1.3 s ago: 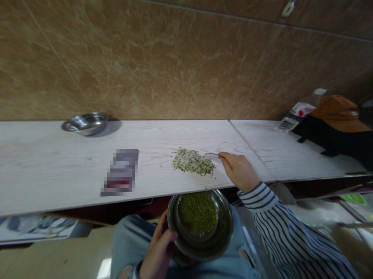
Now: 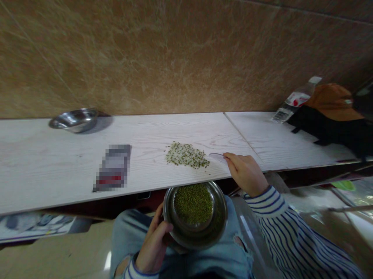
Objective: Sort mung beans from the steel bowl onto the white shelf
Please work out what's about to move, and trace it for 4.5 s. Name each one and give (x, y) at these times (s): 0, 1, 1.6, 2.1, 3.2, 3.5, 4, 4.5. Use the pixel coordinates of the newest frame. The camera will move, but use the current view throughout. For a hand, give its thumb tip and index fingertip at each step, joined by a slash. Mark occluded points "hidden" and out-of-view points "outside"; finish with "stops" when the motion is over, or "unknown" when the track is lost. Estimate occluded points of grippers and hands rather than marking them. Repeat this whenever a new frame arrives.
clear plastic scraper: (217, 157) (216, 170) (215, 174) (211, 171) (208, 171) (210, 171) stops
right hand: (227, 160)/(223, 155) (229, 175)/(223, 170) (228, 182)/(221, 175) (225, 178)/(218, 171) (221, 177)/(215, 171) (222, 177)/(216, 171) (223, 179)/(217, 172) (222, 175)/(216, 169)

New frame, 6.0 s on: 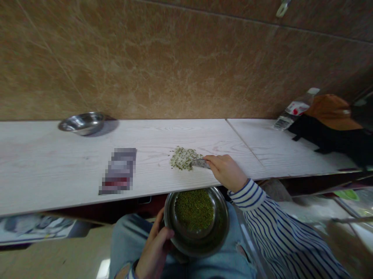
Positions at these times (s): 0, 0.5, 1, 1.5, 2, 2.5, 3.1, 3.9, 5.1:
clear plastic scraper: (200, 163) (202, 162) (203, 172) (206, 177) (217, 179) (217, 179) (213, 181) (206, 182) (203, 180)
right hand: (209, 163)/(203, 160) (211, 166)/(205, 161) (215, 177)/(208, 172) (218, 183)/(208, 176) (229, 183)/(221, 178) (231, 185)/(223, 179) (227, 188)/(220, 182) (220, 187)/(212, 181) (215, 185)/(209, 179)

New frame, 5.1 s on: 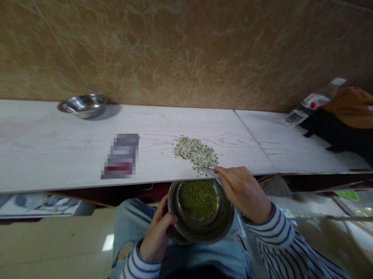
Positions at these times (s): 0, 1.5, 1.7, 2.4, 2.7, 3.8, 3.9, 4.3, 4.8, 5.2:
steel bowl of mung beans: (201, 209) (200, 209) (199, 208) (198, 208) (197, 207) (198, 208) (198, 208) (198, 208) (195, 208) (190, 207)
clear plastic scraper: (207, 171) (207, 174) (206, 172) (206, 166) (204, 166) (202, 170) (202, 169) (203, 169) (198, 168) (190, 170)
left hand: (175, 215)/(174, 192) (176, 214)/(174, 192) (175, 215)/(173, 191) (173, 214)/(171, 191) (173, 214)/(171, 191) (173, 216)/(172, 192) (173, 216)/(171, 192) (173, 215)/(171, 192) (171, 215)/(169, 192) (166, 214)/(164, 191)
right hand: (221, 177)/(214, 170) (221, 181)/(214, 174) (220, 178)/(212, 172) (219, 171)/(213, 165) (218, 172)/(211, 166) (215, 174)/(208, 167) (215, 173)/(209, 166) (216, 173)/(209, 166) (210, 172)/(204, 166) (203, 173)/(196, 168)

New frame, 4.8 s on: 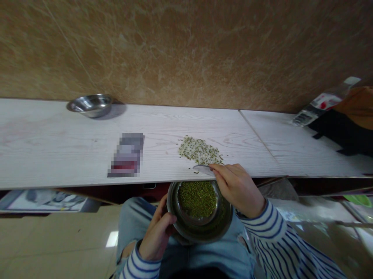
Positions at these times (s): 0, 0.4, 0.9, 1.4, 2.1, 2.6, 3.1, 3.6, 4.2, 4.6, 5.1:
steel bowl of mung beans: (200, 209) (194, 208) (194, 207) (199, 207) (191, 207) (188, 201) (188, 201) (190, 202) (191, 204) stops
clear plastic scraper: (203, 169) (195, 171) (210, 177) (231, 165) (190, 131) (186, 138) (190, 146) (193, 152) (193, 158) (195, 161) (196, 164)
left hand: (176, 215)/(173, 192) (171, 214)/(168, 191) (173, 215)/(170, 193) (178, 211)/(174, 191) (166, 205)/(167, 190) (166, 201)/(164, 187) (166, 205)/(164, 188) (169, 210)/(167, 193) (169, 214)/(167, 196) (172, 215)/(171, 197) (170, 217)/(168, 199)
right hand: (215, 173)/(209, 167) (209, 175)/(201, 169) (224, 182)/(217, 174) (244, 171)/(237, 160) (199, 128)/(195, 129) (196, 135)/(192, 136) (198, 144)/(192, 145) (201, 153)/(195, 153) (203, 159)/(197, 158) (205, 163)/(199, 162) (206, 164)/(201, 160)

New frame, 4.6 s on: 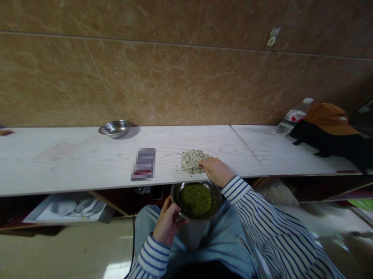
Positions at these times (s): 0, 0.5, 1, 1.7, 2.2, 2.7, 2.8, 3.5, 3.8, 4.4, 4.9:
steel bowl of mung beans: (196, 201) (194, 201) (195, 200) (196, 206) (195, 206) (196, 206) (196, 206) (196, 206) (196, 206) (189, 207) (188, 205)
clear plastic scraper: (195, 166) (196, 168) (201, 165) (203, 167) (199, 170) (199, 166) (202, 168) (199, 171) (199, 166) (174, 144) (170, 147)
left hand: (180, 208)/(178, 195) (178, 209)/(176, 197) (178, 209)/(176, 195) (178, 213)/(176, 198) (178, 213)/(176, 198) (178, 213)/(176, 198) (178, 213)/(176, 199) (179, 213)/(177, 199) (179, 213)/(177, 200) (171, 214)/(169, 200) (170, 210)/(169, 198)
right hand: (203, 167)/(198, 166) (204, 167)/(200, 165) (210, 166)/(205, 162) (211, 167)/(207, 164) (208, 170)/(202, 167) (207, 165)/(203, 163) (210, 167)/(206, 164) (208, 171)/(202, 168) (207, 165)/(203, 163) (181, 143)/(180, 142) (176, 145)/(174, 146)

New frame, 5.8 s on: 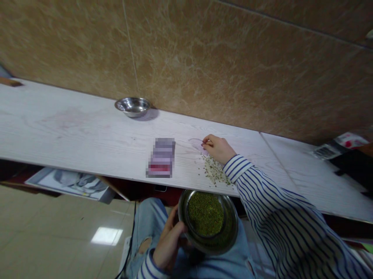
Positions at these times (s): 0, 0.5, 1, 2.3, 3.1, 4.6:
steel bowl of mung beans: (208, 220) (207, 220) (206, 219) (204, 215) (204, 217) (196, 219)
clear plastic scraper: (196, 143) (196, 144) (191, 145) (191, 163) (192, 153) (222, 185)
left hand: (188, 222)/(185, 203) (188, 223)/(184, 203) (186, 218)/(183, 200) (184, 221)/(180, 200) (184, 223)/(180, 201) (176, 225)/(172, 205)
right hand: (204, 145)/(202, 144) (204, 147)/(203, 145) (199, 144)/(196, 144) (199, 161)/(195, 160) (200, 152)/(197, 151) (236, 192)/(228, 184)

